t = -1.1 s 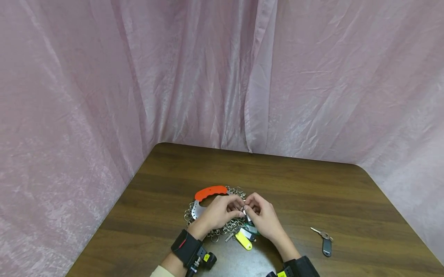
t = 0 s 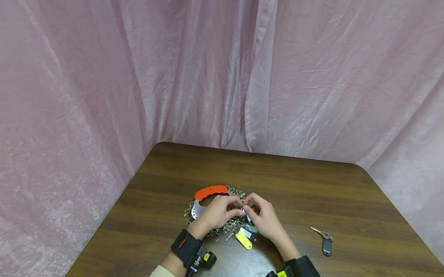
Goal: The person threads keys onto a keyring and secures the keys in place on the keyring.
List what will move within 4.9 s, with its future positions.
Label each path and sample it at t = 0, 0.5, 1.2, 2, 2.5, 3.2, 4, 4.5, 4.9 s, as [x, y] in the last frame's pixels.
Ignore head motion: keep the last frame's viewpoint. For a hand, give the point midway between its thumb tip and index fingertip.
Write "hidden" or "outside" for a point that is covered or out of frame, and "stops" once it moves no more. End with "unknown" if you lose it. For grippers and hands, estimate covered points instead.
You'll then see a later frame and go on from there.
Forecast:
key with black tag: [248, 218] [248, 218] [248, 218] [249, 218] [249, 218] [250, 218] [251, 221] [256, 224] [257, 226]
left hand: [242, 210] [242, 210] [242, 210] [243, 211] [242, 212] [241, 210] [240, 201] [234, 197] [229, 195]
right hand: [242, 206] [242, 205] [242, 205] [243, 204] [243, 205] [243, 205] [243, 212] [244, 215] [251, 208]

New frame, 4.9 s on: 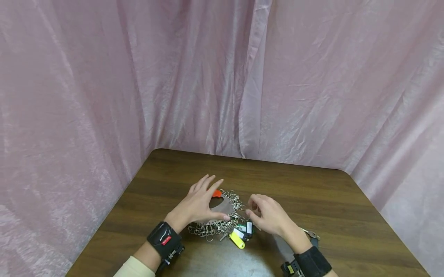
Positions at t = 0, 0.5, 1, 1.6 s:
right hand: [245, 209] [244, 195] [244, 192] [252, 186]

